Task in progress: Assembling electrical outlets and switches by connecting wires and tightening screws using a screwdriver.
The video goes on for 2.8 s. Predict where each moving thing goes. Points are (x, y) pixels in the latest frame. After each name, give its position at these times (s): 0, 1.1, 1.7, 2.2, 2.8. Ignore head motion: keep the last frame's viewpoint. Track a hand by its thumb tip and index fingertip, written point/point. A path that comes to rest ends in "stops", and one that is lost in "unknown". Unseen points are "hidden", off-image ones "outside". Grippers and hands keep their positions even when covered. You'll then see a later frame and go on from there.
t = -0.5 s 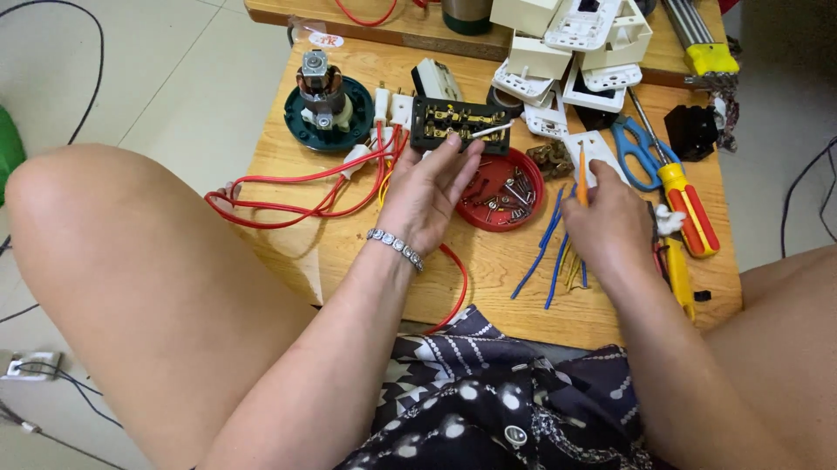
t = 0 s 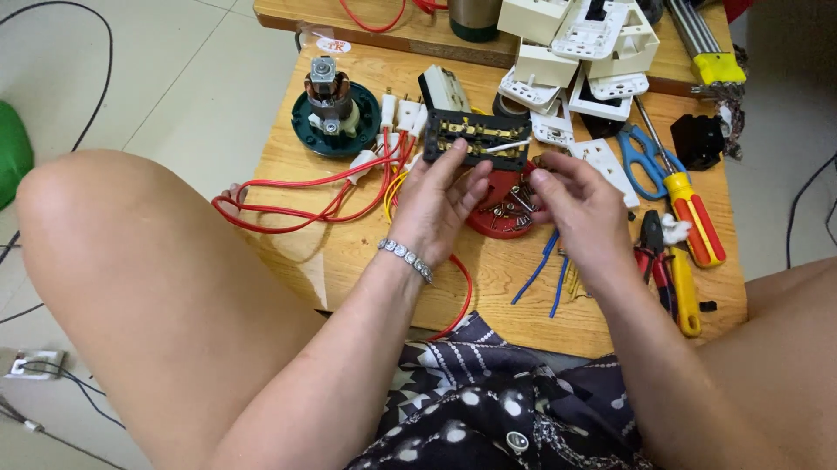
black socket base with brass contacts: (477, 140) (480, 180) (462, 162) (461, 142) (451, 132)
white three-outlet socket cover: (605, 171) (596, 168) (614, 126) (498, 134) (490, 139)
left hand: (461, 141)/(452, 152) (483, 185)/(482, 171) (466, 172)/(453, 140) (469, 153)/(459, 112) (490, 137)/(458, 112)
right hand: (537, 171)/(545, 155) (605, 175)/(627, 145) (597, 163)/(657, 132) (498, 193)/(534, 140) (470, 195)/(523, 141)

